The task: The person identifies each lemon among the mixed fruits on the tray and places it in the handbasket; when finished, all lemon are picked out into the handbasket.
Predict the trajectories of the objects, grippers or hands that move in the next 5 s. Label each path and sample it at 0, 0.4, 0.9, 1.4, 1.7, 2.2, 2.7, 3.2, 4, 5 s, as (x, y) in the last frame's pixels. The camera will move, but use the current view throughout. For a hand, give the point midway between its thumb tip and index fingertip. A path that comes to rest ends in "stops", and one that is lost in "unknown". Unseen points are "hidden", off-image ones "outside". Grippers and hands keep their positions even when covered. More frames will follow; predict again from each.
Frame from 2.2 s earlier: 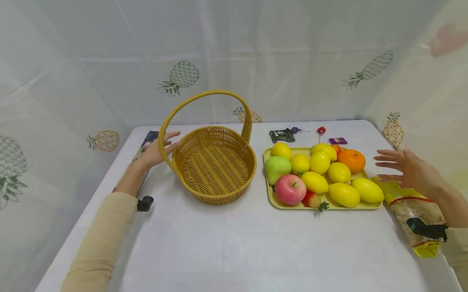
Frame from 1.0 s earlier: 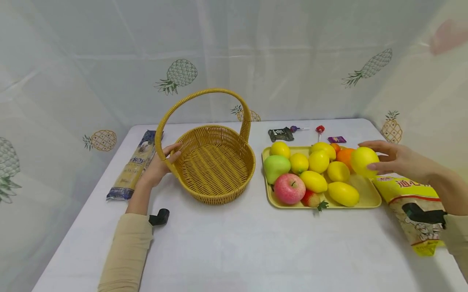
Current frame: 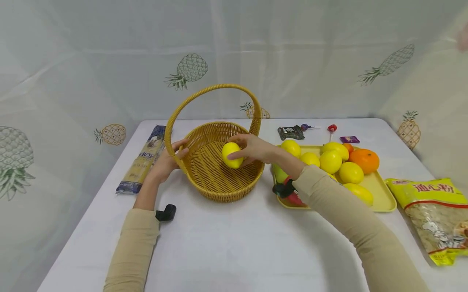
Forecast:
yellow lemon: (233, 155) (210, 168) (201, 171) stops
yellow lemon: (358, 194) (358, 194) (358, 194) (358, 194) (358, 194) (358, 194) (356, 196) (357, 197) (350, 180) (221, 172)
right hand: (228, 150) (204, 164) (201, 164) (237, 140) (297, 132) (361, 164) (367, 188) (365, 196) (358, 180) (221, 169)

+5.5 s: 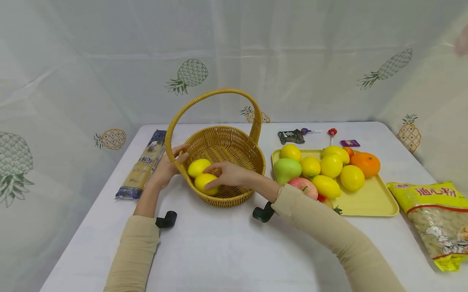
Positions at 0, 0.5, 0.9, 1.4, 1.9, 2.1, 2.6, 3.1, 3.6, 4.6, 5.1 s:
yellow lemon: (352, 178) (352, 178) (352, 178) (352, 178) (352, 178) (352, 178) (353, 181) (355, 180) (356, 167) (234, 177) (211, 186)
right hand: (203, 182) (209, 178) (248, 153) (331, 146) (381, 158) (378, 165) (358, 176) (360, 174) (362, 160) (231, 173) (205, 183)

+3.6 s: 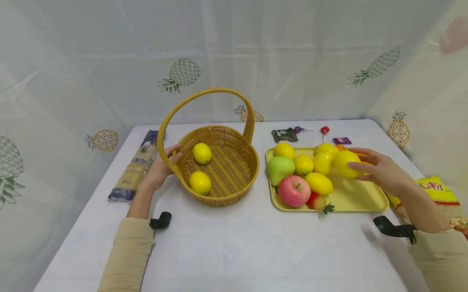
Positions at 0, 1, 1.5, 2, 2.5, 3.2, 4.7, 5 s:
yellow lemon: (347, 164) (227, 176) (204, 185) (200, 185) (198, 181) stops
yellow lemon: (319, 183) (319, 183) (319, 183) (319, 183) (319, 183) (319, 183) (320, 177) (318, 160)
right hand: (353, 157) (225, 172) (199, 183) (196, 182) (232, 159) (320, 160) (328, 176) (326, 159)

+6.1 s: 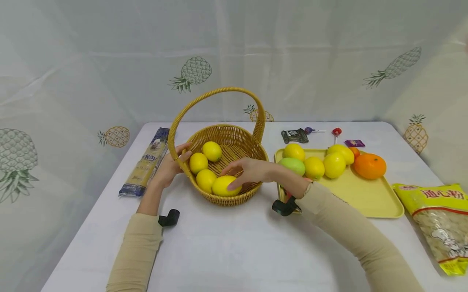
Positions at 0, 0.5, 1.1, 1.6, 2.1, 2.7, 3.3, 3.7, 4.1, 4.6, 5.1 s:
yellow lemon: (227, 187) (217, 186) (221, 189) stops
yellow lemon: (334, 165) (334, 165) (334, 165) (334, 165) (334, 165) (335, 164) (334, 165) (333, 148) (288, 141) (235, 159) (221, 165)
right hand: (224, 184) (215, 184) (245, 155) (324, 136) (360, 153) (343, 158) (341, 158) (339, 141) (294, 136) (236, 152) (220, 159)

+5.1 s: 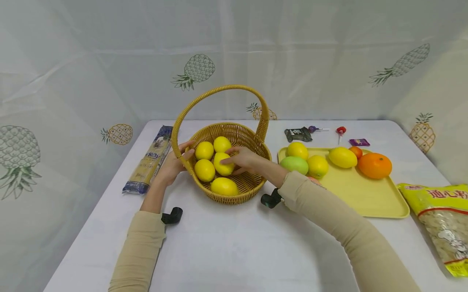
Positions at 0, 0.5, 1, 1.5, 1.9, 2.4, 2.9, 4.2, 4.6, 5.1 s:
yellow lemon: (342, 157) (342, 157) (342, 157) (342, 157) (342, 157) (346, 161) (334, 140) (242, 176) stops
right hand: (223, 158) (233, 152) (288, 131) (342, 130) (343, 143) (338, 157) (330, 135) (235, 175) (239, 175) (274, 139)

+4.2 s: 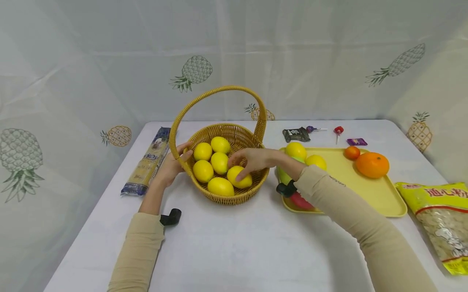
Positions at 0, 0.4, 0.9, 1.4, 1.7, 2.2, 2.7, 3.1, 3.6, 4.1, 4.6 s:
yellow lemon: (316, 163) (316, 163) (316, 163) (316, 163) (316, 163) (317, 167) (319, 146) (282, 144) (247, 154) (240, 157) (242, 159)
right hand: (232, 175) (236, 175) (271, 140) (324, 137) (329, 150) (317, 159) (319, 139) (282, 138) (242, 148) (233, 154) (240, 152)

